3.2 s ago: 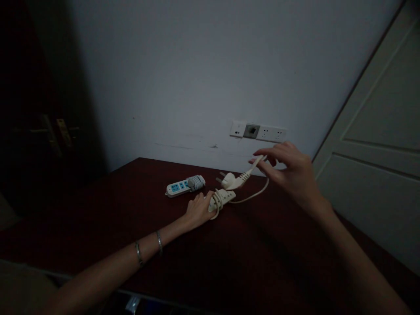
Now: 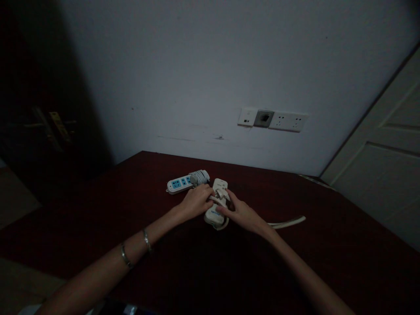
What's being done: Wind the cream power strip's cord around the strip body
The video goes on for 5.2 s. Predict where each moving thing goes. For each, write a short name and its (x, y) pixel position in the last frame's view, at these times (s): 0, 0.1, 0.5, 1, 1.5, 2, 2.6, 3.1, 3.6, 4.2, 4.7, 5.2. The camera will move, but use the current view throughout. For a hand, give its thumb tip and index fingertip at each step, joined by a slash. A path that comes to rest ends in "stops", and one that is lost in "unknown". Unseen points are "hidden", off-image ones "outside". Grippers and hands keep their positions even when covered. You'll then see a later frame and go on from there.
cream power strip with cord: (217, 201) (218, 202) (218, 199) (219, 196) (220, 189) (219, 188) (223, 194) (222, 197) (223, 197) (222, 203) (222, 206) (222, 207)
left hand: (212, 201)/(214, 199) (213, 202)/(215, 199) (214, 204)/(218, 201) (212, 200)/(214, 196) (213, 198)/(214, 192) (219, 196)/(211, 176) (223, 202)/(219, 182) (222, 202)/(222, 184) (221, 203)/(222, 186) (216, 202)/(218, 198) (216, 204)/(219, 199) (216, 204)/(224, 195)
right hand: (221, 208)/(224, 190) (221, 208)/(225, 190) (225, 211)/(227, 191) (226, 206)/(224, 188) (225, 200)/(228, 194) (226, 200)/(229, 193) (224, 206)/(231, 197) (225, 208)/(235, 203) (224, 204)/(233, 201) (228, 193)/(230, 192) (229, 200)/(232, 189) (226, 214)/(223, 193)

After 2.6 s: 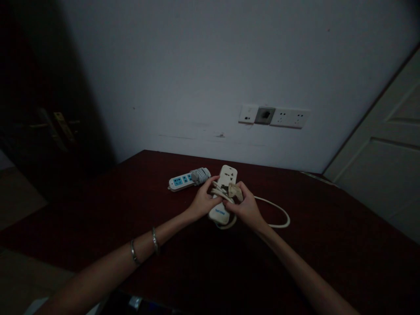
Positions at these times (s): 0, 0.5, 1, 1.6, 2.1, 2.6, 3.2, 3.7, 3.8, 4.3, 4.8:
cream power strip with cord: (224, 191) (223, 194) (224, 193) (223, 200) (223, 202) (223, 203) (224, 204) (223, 204) stops
left hand: (224, 198)/(220, 178) (224, 199)/(223, 181) (222, 199)/(223, 183) (217, 198)/(219, 195) (217, 201)/(220, 195) (217, 201)/(225, 192) (219, 202)/(229, 194) (218, 202)/(221, 198) stops
right hand: (225, 202)/(231, 193) (226, 203)/(236, 199) (225, 200)/(234, 197) (229, 190)/(231, 189) (230, 196)/(233, 186) (227, 210)/(224, 190) (231, 207)/(224, 191) (230, 207)/(223, 191) (230, 207)/(223, 191) (229, 207)/(224, 191) (229, 209)/(225, 196)

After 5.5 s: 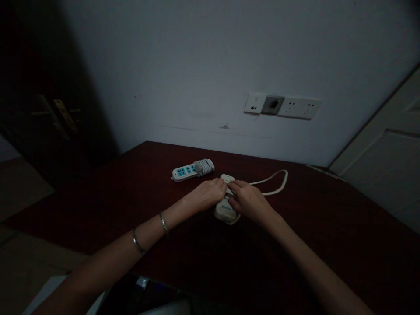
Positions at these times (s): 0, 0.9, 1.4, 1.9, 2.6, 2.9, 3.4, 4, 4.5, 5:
cream power strip with cord: (226, 197) (228, 201) (230, 203) (229, 203) (226, 202) (226, 206) (225, 202) (228, 197) (225, 202) (229, 191)
left hand: (220, 190)/(222, 190) (223, 196)/(222, 192) (224, 197)/(226, 195) (225, 196)/(228, 194) (223, 196)/(221, 193) (222, 200)/(222, 198) (220, 193)/(227, 192) (222, 189)/(224, 189) (226, 189)/(225, 183) (220, 174)/(223, 177)
right hand: (232, 197)/(227, 189) (232, 197)/(229, 194) (236, 198)/(232, 196) (238, 203)/(231, 193) (234, 201)/(227, 190) (231, 203)/(224, 195) (230, 193)/(226, 191) (246, 173)/(246, 174) (242, 181)/(244, 179) (245, 179)/(246, 171)

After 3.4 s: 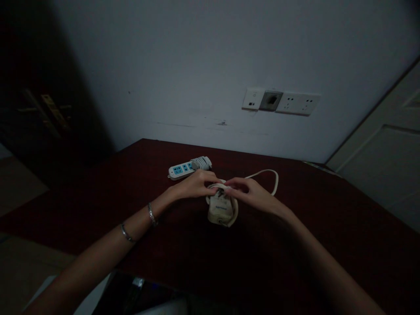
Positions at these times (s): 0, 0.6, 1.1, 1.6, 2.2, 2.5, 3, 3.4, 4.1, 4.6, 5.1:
cream power strip with cord: (221, 199) (225, 194) (222, 199) (225, 188) (225, 203) (223, 212) (221, 206) (218, 206) (222, 195) (218, 172) (221, 189)
left hand: (217, 190)/(223, 189) (218, 186)/(220, 186) (223, 186)/(222, 179) (216, 170)/(219, 174) (218, 199)/(222, 197) (218, 206)/(235, 203) (219, 198)/(218, 198) (219, 197)/(219, 197) (222, 176)/(218, 179) (219, 151)/(215, 156) (234, 172)/(228, 173)
right hand: (226, 190)/(223, 188) (243, 169)/(243, 170) (238, 178)/(241, 175) (241, 175)/(243, 168) (238, 184)/(240, 184) (236, 192)/(236, 190) (232, 188)/(235, 191) (234, 191)/(234, 184) (252, 169)/(250, 173) (275, 162)/(268, 167) (251, 176)/(244, 170)

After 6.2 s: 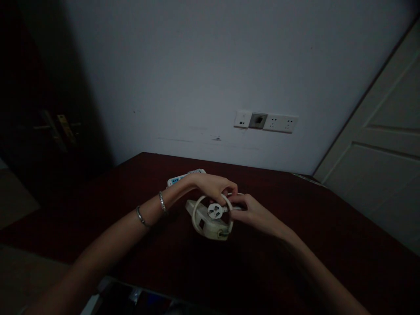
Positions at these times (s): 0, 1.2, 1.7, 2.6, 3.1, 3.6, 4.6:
cream power strip with cord: (207, 220) (208, 221) (217, 222) (222, 206) (214, 231) (224, 236) (216, 205)
left hand: (222, 206)/(231, 202) (214, 189)/(217, 183) (200, 227)/(214, 209) (204, 207)/(214, 193) (198, 218)/(214, 209) (203, 219)/(223, 212) (198, 201)/(208, 189)
right hand: (227, 215)/(222, 216) (225, 217)/(221, 211) (222, 210)/(222, 207) (239, 181)/(238, 177) (250, 157)/(249, 164) (271, 112)/(267, 118) (275, 160)/(273, 161)

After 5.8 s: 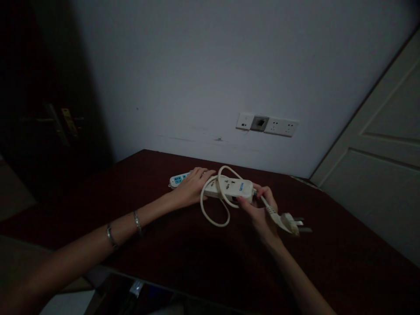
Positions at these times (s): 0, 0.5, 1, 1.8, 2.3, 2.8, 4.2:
cream power strip with cord: (225, 188) (229, 172) (222, 176) (191, 161) (191, 164) (232, 166) (217, 189)
left hand: (206, 193)/(215, 175) (232, 177)/(223, 173) (214, 156)/(223, 165) (192, 154)/(188, 149) (197, 155)/(197, 154) (241, 158)/(235, 154) (228, 182)/(229, 191)
right hand: (240, 197)/(259, 198) (235, 186)/(251, 190) (227, 202)/(240, 206) unknown

